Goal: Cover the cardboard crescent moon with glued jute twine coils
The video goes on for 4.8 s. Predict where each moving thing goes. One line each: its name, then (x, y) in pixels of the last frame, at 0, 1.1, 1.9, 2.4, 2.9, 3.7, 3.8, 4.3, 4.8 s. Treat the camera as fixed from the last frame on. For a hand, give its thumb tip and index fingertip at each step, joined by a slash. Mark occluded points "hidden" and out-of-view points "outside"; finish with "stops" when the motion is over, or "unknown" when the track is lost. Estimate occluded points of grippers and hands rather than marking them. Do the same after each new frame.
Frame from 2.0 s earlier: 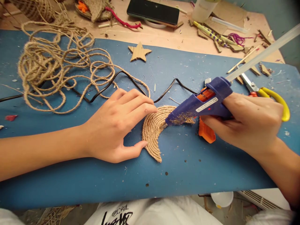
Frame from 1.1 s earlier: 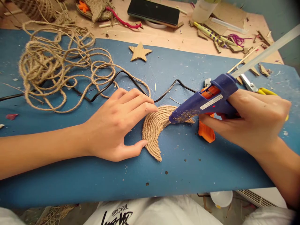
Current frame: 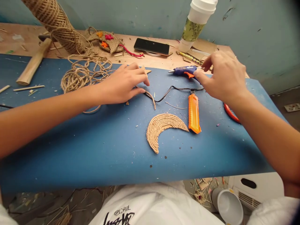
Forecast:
thin wooden stick: hidden (217, 76) (212, 87) (201, 108) (199, 110) (197, 111) stops
loose tangled jute twine: (83, 76) (97, 76) (98, 78) (99, 80) stops
left hand: (144, 92)/(148, 89) (171, 105)/(179, 112) (170, 117)/(155, 111) (171, 114)/(160, 111) (171, 114)/(159, 111) (171, 114)/(160, 112) (171, 114)/(160, 112) (172, 116)/(160, 115) (171, 117)/(160, 116)
right hand: (194, 74)/(203, 71) (220, 72)/(218, 77) unknown

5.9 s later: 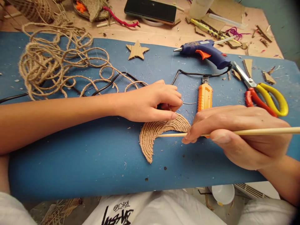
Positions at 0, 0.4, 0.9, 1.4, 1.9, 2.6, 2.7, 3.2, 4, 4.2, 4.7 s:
thin wooden stick: (234, 133) (235, 134) (226, 130) (230, 132) (233, 130) (236, 130) (235, 131) (239, 138) (234, 141) (234, 142) (233, 136)
left hand: (174, 116)/(164, 116) (154, 138)/(158, 126) (145, 141)/(151, 130) (145, 141)/(151, 130) (146, 142)/(151, 130) (146, 143)/(153, 128) (146, 143)/(153, 128) stops
right hand: (206, 138)/(194, 145) (210, 138)/(195, 146) (204, 132)/(193, 142) (225, 129)/(197, 137) (214, 125)/(196, 135) (209, 128)/(195, 134) (207, 127)/(194, 132) (223, 133)/(198, 135) (219, 140)/(195, 138) (218, 140)/(195, 140) (216, 143)/(193, 136)

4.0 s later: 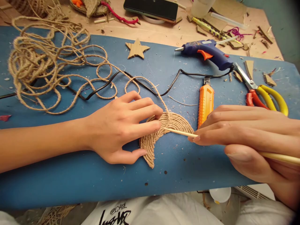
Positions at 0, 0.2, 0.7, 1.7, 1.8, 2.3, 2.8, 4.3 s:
twine-covered crescent moon: (157, 129) (157, 130) (157, 130) (162, 153) (163, 154) (158, 157) (160, 151) (172, 150)
thin wooden stick: (241, 149) (241, 150) (240, 144) (246, 156) (249, 156) (252, 161) (253, 179) (245, 162)
left hand: (146, 145)/(155, 131) (147, 145)/(156, 131) (146, 145)/(155, 131) (151, 153)/(162, 150) (153, 154)/(161, 150) (147, 164)/(163, 134) (152, 160)/(166, 122) (153, 134)/(150, 137)
right hand: (226, 148)/(198, 143) (224, 148)/(199, 146) (222, 151)/(196, 141) (230, 156)/(202, 150) (233, 158)/(202, 151) unknown

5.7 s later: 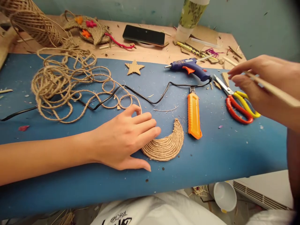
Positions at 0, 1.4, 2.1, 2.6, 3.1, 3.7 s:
blue hot glue gun: (189, 67) (197, 97) (183, 115) (182, 115) (180, 114) (179, 111)
twine-covered crescent moon: (168, 148) (155, 151) (158, 153) stops
thin wooden stick: (262, 83) (214, 84) stops
left hand: (155, 164)/(155, 135) (143, 128)/(145, 132) (151, 146)/(146, 141) (150, 149)/(141, 149) stops
right hand: (236, 82)/(230, 76) (192, 108)/(191, 100) (185, 118)/(182, 112) (181, 117)/(177, 111) (179, 116)/(178, 113) (179, 117)/(175, 109)

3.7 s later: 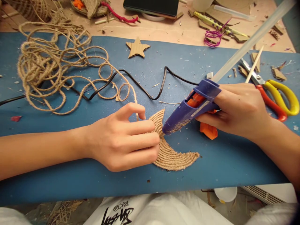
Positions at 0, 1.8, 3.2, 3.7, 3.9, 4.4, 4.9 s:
blue hot glue gun: (195, 105) (218, 49) (203, 38) stops
twine-covered crescent moon: (163, 153) (159, 151) (167, 153) (174, 147) stops
thin wooden stick: (255, 65) (255, 65) hidden hidden hidden (238, 134) (234, 144)
left hand: (152, 148)/(143, 149) (141, 134)/(159, 121) (148, 139)/(160, 120) (157, 153)/(144, 139) (152, 138)/(149, 137) (151, 132)/(150, 137) (153, 135)/(151, 137)
right hand: (191, 111)/(187, 102) (202, 76)/(222, 58) unknown

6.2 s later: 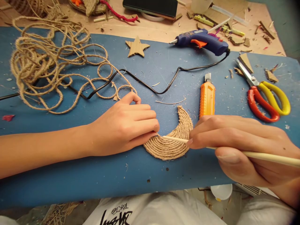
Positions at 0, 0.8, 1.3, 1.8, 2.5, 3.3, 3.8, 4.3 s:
thin wooden stick: (239, 153) (237, 148) (267, 113) (264, 142) (269, 123) (261, 119) (261, 88) (260, 79)
left hand: (155, 129)/(152, 133) (156, 130)/(152, 133) (157, 126)/(160, 124) (158, 121)/(155, 125) (146, 117)/(130, 130) (157, 122)/(156, 125) (159, 115)/(146, 121) (125, 94)/(116, 60)
right hand: (201, 150)/(188, 149) (210, 150)/(190, 149) (252, 105)/(226, 110) (210, 135)/(199, 125) (228, 120)/(209, 111) (225, 117)/(205, 112) unknown

